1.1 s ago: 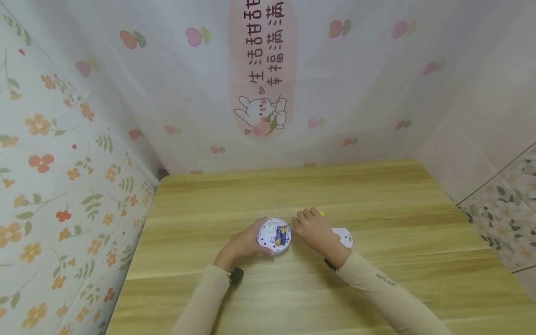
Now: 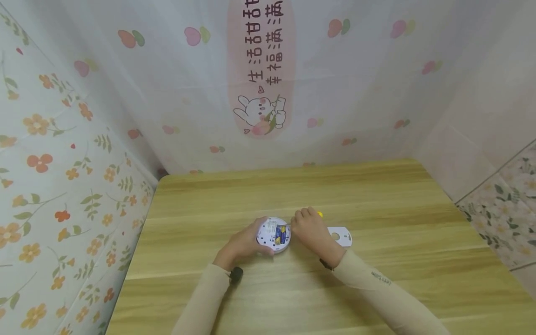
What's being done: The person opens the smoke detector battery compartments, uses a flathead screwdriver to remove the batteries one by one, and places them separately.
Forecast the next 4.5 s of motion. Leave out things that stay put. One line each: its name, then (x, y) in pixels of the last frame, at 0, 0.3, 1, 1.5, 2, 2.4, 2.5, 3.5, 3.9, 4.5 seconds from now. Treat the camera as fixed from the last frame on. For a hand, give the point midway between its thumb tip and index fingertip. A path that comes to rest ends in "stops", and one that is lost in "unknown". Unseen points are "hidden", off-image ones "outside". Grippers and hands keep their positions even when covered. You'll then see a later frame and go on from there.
yellow-handled flathead screwdriver: (306, 220) (307, 216) (301, 220) (300, 220) (301, 220) (301, 220) (302, 220) (310, 217) (316, 221) (318, 220)
right hand: (303, 223) (303, 222) (302, 222) (301, 221) (301, 221) (300, 221) (300, 222) (309, 218) (316, 222) (318, 222)

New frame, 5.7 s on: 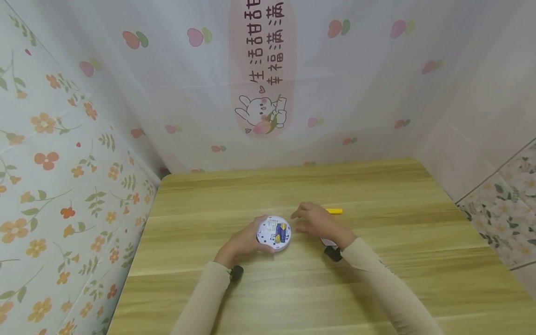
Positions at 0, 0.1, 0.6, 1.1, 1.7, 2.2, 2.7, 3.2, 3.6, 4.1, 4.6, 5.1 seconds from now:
blue and yellow battery: (283, 232) (283, 232) (283, 231) (282, 231) (283, 230) (283, 230) (283, 227) (282, 227) (285, 225) (300, 228) (312, 232) (314, 233)
right hand: (296, 225) (293, 227) (287, 231) (286, 232) (286, 231) (285, 231) (284, 229) (284, 229) (287, 226) (302, 229) (315, 235) (317, 235)

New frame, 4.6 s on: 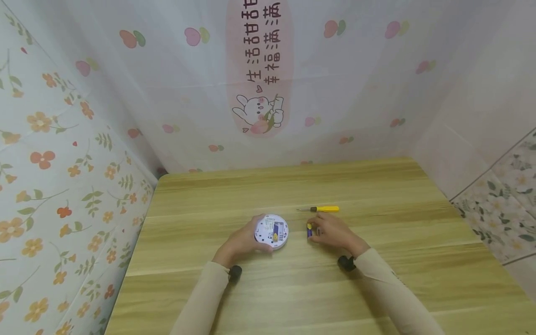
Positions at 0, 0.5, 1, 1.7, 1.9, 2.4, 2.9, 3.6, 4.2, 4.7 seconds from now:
right hand: (312, 233) (314, 234) (312, 233) (307, 231) (302, 228) (287, 229) (281, 233) (280, 234) (281, 234) (288, 228)

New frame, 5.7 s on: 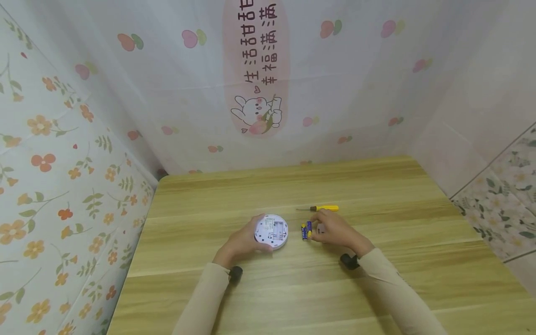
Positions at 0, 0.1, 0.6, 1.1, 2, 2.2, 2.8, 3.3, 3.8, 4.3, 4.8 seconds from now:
white plastic cover plate: (322, 229) (322, 229) (322, 229) (322, 229) (328, 230) (331, 230) (324, 231) (325, 233) (318, 226) (296, 225) (277, 226)
right hand: (314, 231) (316, 232) (316, 231) (315, 233) (325, 233) (329, 233) (329, 234) (330, 233) (324, 225) (304, 220) (284, 222)

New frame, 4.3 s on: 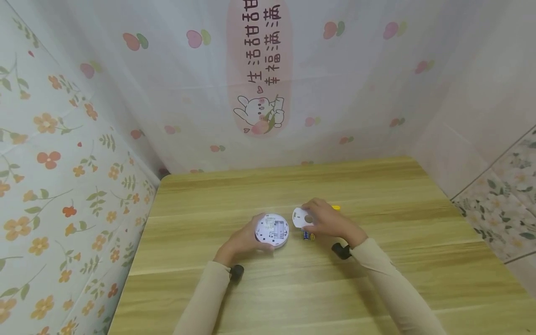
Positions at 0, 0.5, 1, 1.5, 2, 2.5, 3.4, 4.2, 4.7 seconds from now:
white plastic cover plate: (306, 219) (286, 220) (274, 228) stops
right hand: (306, 219) (285, 222) (273, 229) (267, 231) (266, 231) (266, 231) (283, 230) stops

